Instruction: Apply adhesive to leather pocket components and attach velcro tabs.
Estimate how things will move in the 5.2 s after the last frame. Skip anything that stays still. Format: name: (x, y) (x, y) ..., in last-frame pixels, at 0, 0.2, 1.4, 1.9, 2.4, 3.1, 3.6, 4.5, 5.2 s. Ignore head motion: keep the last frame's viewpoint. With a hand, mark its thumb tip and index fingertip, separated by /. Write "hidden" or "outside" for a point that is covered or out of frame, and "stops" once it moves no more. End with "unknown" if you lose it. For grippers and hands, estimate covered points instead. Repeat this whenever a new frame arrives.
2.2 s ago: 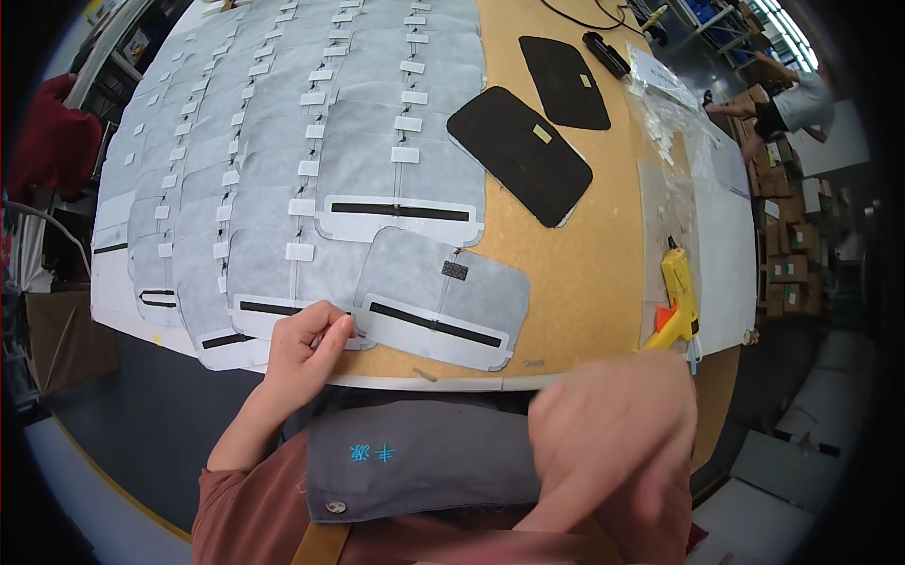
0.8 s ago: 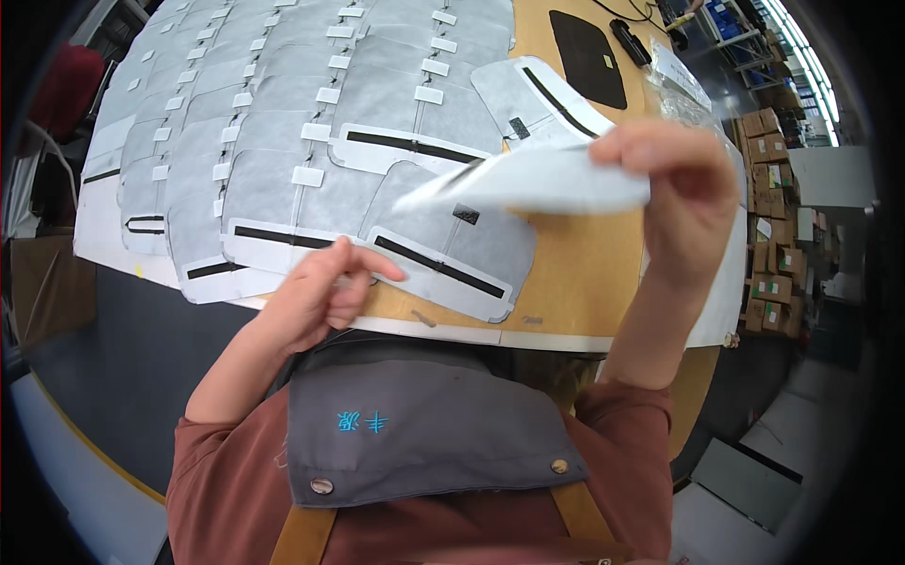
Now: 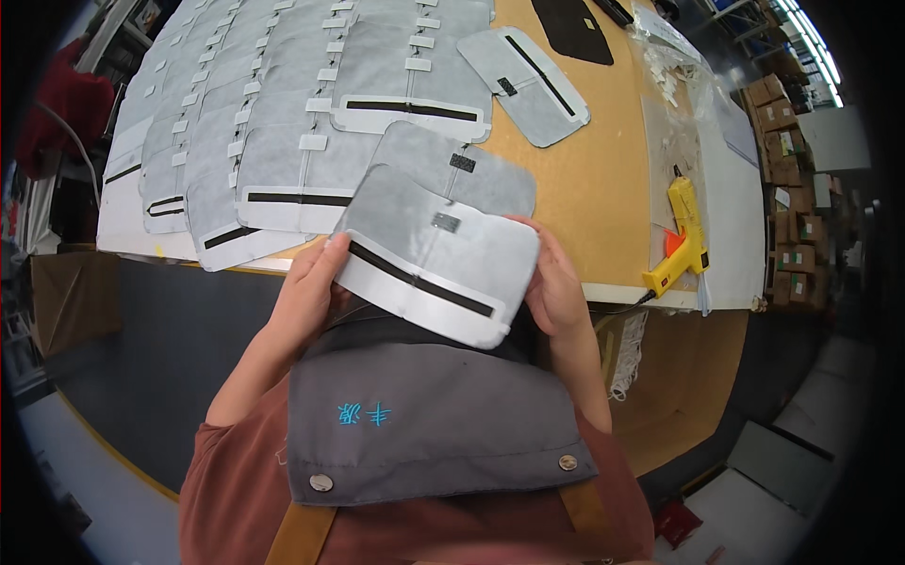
grey-backed leather pocket panel: (460, 169) (460, 169) (446, 156) (484, 162) stops
grey-backed leather pocket panel: (436, 257) (422, 240) (436, 229) (476, 231) (479, 194) stops
grey-backed leather pocket panel: (523, 86) (523, 86) (523, 86) (523, 86) (514, 87) (530, 84) (451, 200) (443, 283) (463, 264)
left hand: (342, 229)/(358, 261) (334, 227)/(351, 256) (372, 222)/(364, 191) (399, 239)/(407, 203) (399, 245)/(405, 220) (417, 256)/(436, 246) (348, 205)/(403, 227) (378, 240)/(392, 224) (409, 220)/(381, 219)
right hand: (545, 235)/(515, 216) (513, 246)/(508, 212) (493, 201)/(517, 173) (542, 212)/(549, 156) (544, 103)/(573, 93) (530, 69)/(527, 79) (481, 285)/(483, 263) (527, 265)/(522, 233) (537, 272)/(537, 259)

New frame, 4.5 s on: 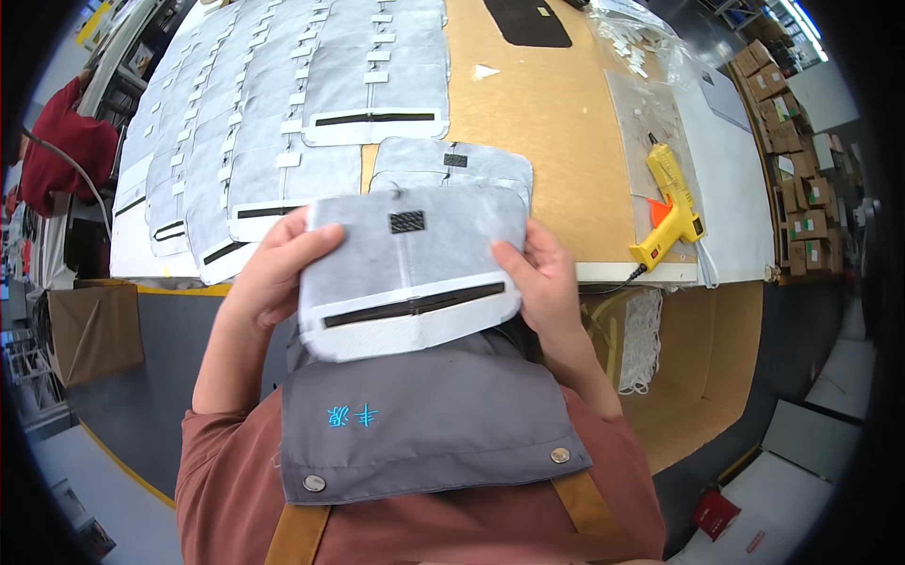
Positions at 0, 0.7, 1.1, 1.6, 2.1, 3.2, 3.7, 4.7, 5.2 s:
grey-backed leather pocket panel: (452, 158) (452, 158) (452, 158) (476, 157) (489, 164) (471, 117) stops
grey-backed leather pocket panel: (455, 182) (455, 182) (455, 182) (472, 190) (480, 197) (469, 144) stops
grey-backed leather pocket panel: (410, 268) (438, 254) (438, 248) (458, 246) (456, 255) (466, 201) stops
left hand: (341, 230)/(361, 219) (386, 219)/(361, 220) (384, 213)/(366, 189) (426, 175)/(405, 143) (431, 172)/(414, 134) (422, 232)/(433, 201) (422, 235)/(434, 206) (429, 227)/(433, 203) (423, 229)/(424, 216)
right hand: (495, 245)/(489, 216) (517, 257)/(515, 243) (526, 248)/(531, 222) (531, 191)/(539, 160) (532, 233)/(534, 213) (489, 200)/(518, 146) (492, 205)/(520, 145) (519, 113)/(538, 85) (547, 48)/(544, 48)

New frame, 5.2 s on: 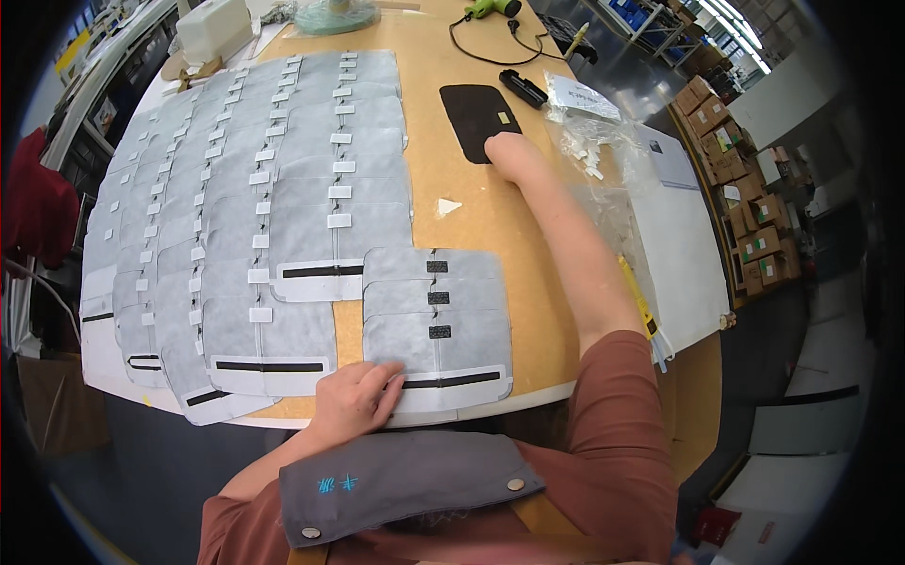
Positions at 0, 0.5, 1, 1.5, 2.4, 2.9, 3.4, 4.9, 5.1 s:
grey-backed leather pocket panel: (479, 120) (486, 109) (437, 282) (412, 422) (438, 387) (444, 391) (437, 385) stops
left hand: (398, 378)/(398, 367) (402, 381)/(401, 373) (419, 390)/(423, 376) (355, 431)/(363, 425) (376, 372)/(356, 379) (382, 378)/(356, 379) (388, 392)/(387, 361) (332, 366)/(334, 350) (340, 363)/(340, 354)
right hand: (503, 156)/(501, 156) (519, 133)/(521, 133) (529, 280)/(509, 248) (464, 433)/(466, 371) (501, 374)/(509, 347) (505, 377)/(515, 339) (440, 399)/(468, 336) (596, 340)/(614, 351) (596, 332)/(615, 347)

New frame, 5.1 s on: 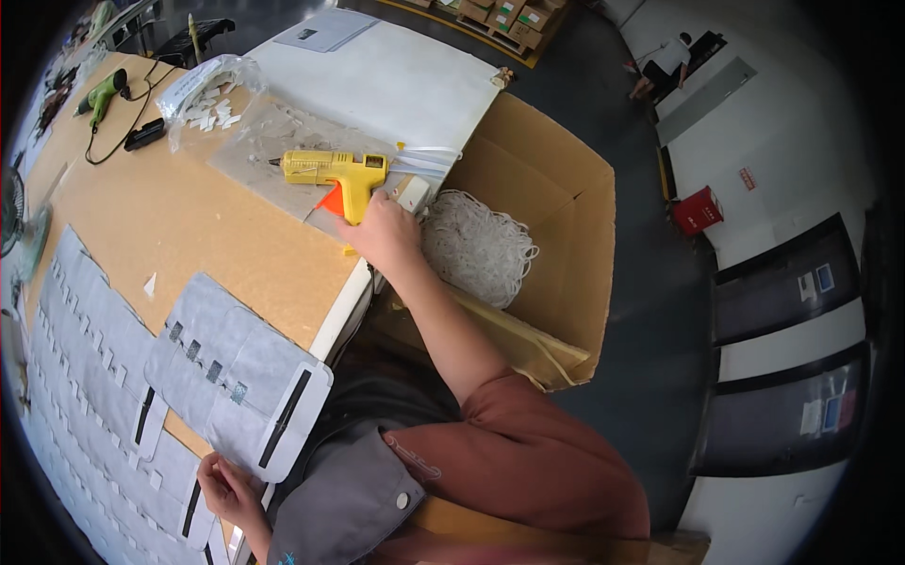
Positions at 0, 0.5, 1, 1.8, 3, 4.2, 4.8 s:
yellow hot glue gun: (345, 175) (353, 164) (377, 186) (282, 373) (289, 376) (287, 366) (298, 356)
left hand: (217, 459)/(212, 453) (221, 454)/(221, 456) (235, 455)/(234, 460) (285, 447)/(265, 426) (273, 440)/(257, 429) stops
right hand: (340, 222)/(377, 209) (367, 203)/(375, 192) (404, 240)/(372, 201) (348, 396)/(318, 361) (357, 398)/(323, 365) (351, 390)/(322, 358) (359, 380)/(332, 345)

